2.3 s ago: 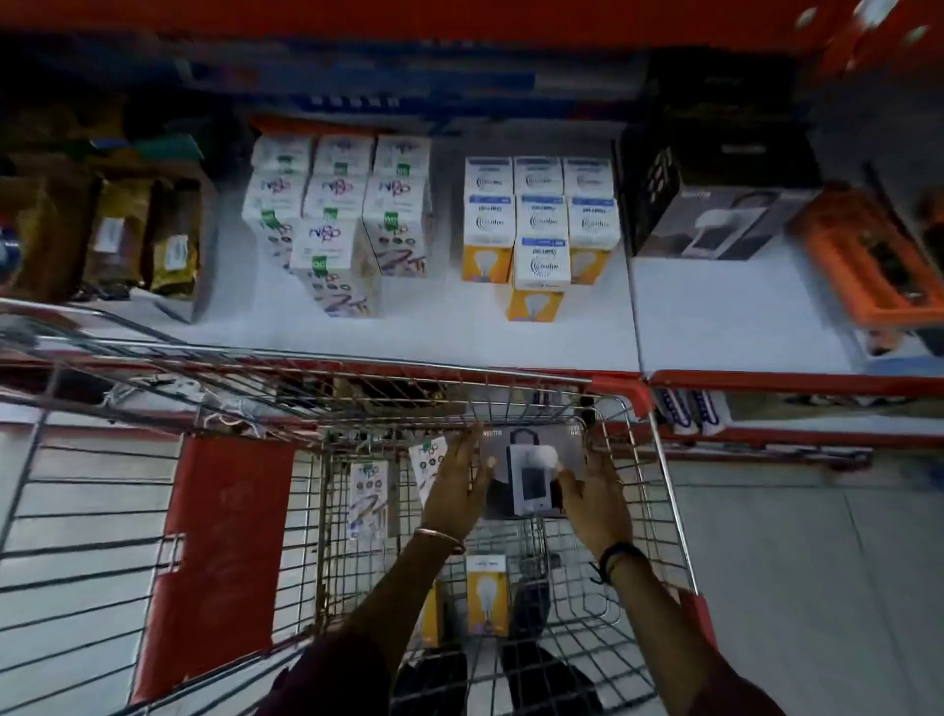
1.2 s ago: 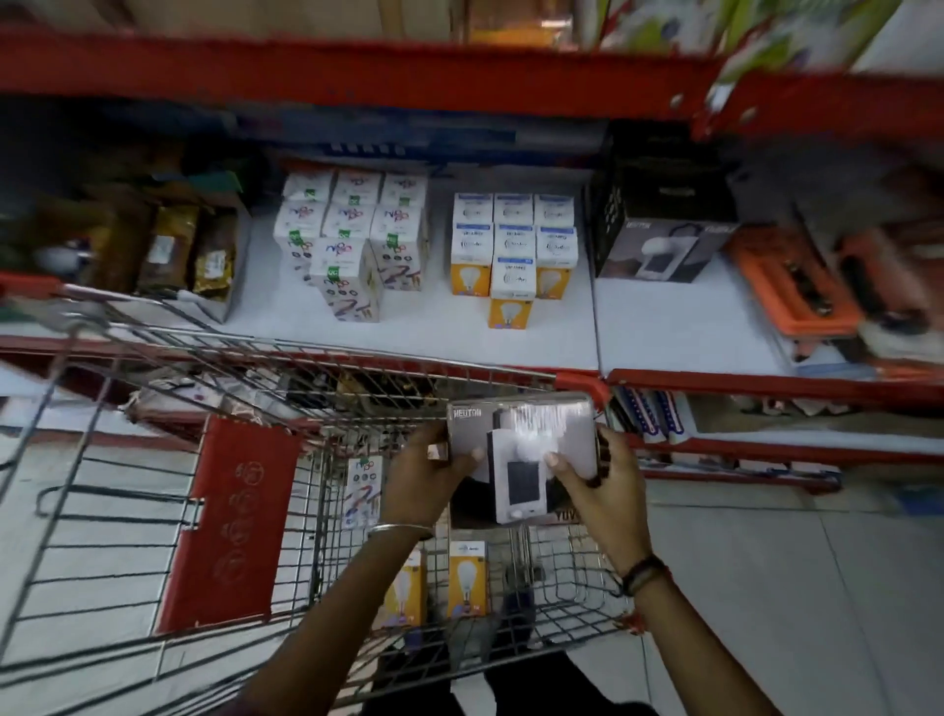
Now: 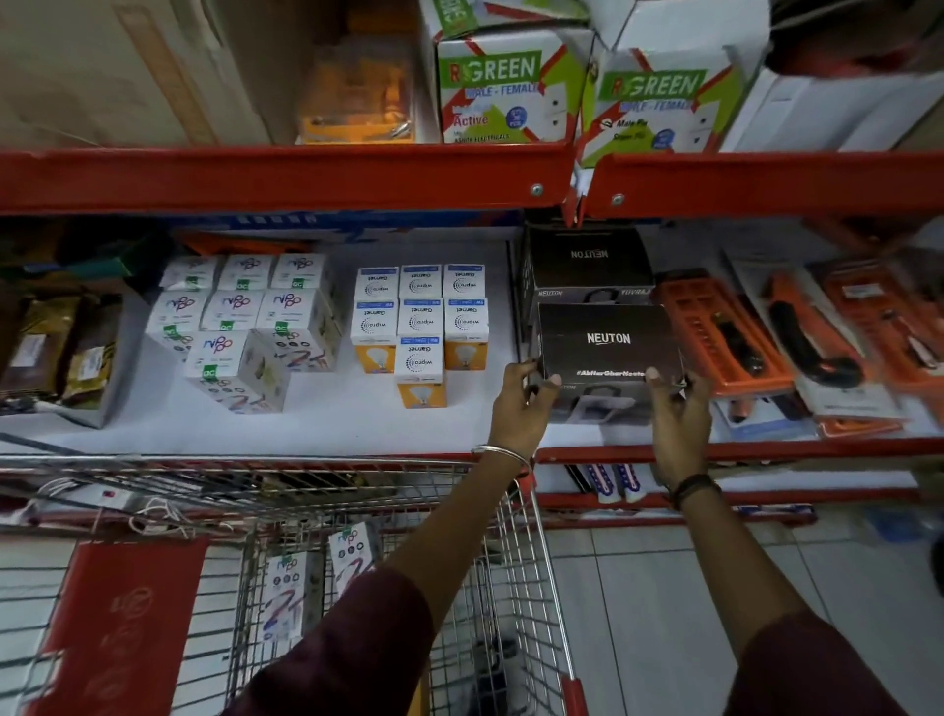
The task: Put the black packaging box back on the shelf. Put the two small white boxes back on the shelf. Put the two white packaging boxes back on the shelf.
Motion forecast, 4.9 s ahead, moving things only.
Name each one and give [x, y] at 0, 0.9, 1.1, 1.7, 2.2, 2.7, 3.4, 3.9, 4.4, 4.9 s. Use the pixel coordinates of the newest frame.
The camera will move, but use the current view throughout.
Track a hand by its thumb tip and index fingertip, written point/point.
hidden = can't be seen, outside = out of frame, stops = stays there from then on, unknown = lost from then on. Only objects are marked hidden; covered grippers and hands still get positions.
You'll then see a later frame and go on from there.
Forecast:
white and yellow bulb box: outside outside [325, 714] [302, 686] [289, 538] [350, 378] [359, 372] stops
white and yellow bulb box: [404, 697] [404, 697] [404, 702] [403, 654] [427, 533] [478, 385] [472, 375] [487, 376] stops
white Nippo box: [289, 595] [289, 595] [289, 595] [289, 595] [289, 595] [289, 595] [289, 595] [289, 595] [307, 566] [278, 581]
left hand: [557, 379]/[544, 370] [344, 688]/[330, 639] [338, 708]/[328, 648] [299, 702]/[311, 643] [280, 575]/[288, 484] [322, 402]/[329, 349] [322, 409]/[338, 370] [259, 560]/[270, 550] [315, 559]/[294, 544] [278, 584]/[269, 565]
right hand: [652, 372]/[675, 359] [385, 658]/[412, 618] [391, 682]/[412, 635] [389, 678]/[399, 617] [396, 590]/[417, 496] [473, 404]/[477, 346] [464, 399]/[466, 362] [342, 559]/[354, 528] [327, 557]/[361, 520] [318, 585]/[355, 540]

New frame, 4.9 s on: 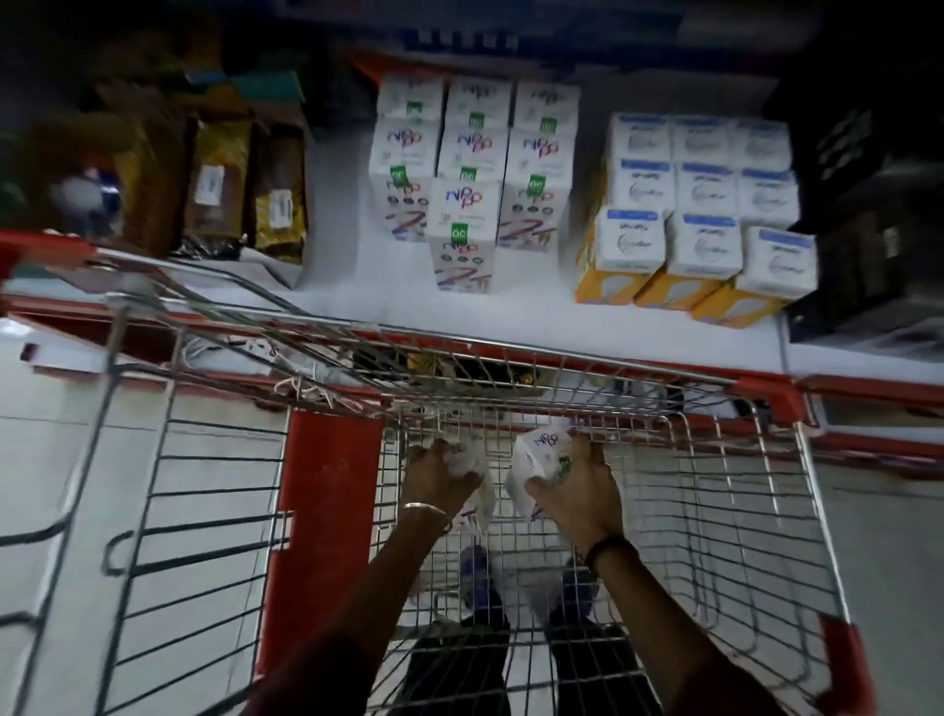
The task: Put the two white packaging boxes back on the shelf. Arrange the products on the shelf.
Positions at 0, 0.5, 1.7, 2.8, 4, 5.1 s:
white and yellow bulb box: [621, 254] [621, 254] [621, 254] [621, 254] [622, 256] [726, 243]
white and yellow bulb box: [763, 276] [763, 276] [763, 276] [763, 276] [767, 262] [869, 237]
white Nippo box: [466, 469] [449, 456] [378, 225] [395, 220] stops
white Nippo box: [541, 462] [597, 419] [531, 239] [531, 232] stops
left hand: [480, 475]/[459, 453] [479, 453]/[428, 397] [421, 256]/[355, 219] [398, 221]/[386, 248] [614, 243]/[586, 256] outside/[942, 226]
right hand: [530, 483]/[561, 443] [587, 441]/[642, 400] [482, 262]/[554, 247] [530, 220]/[534, 250] [770, 243]/[744, 273] outside

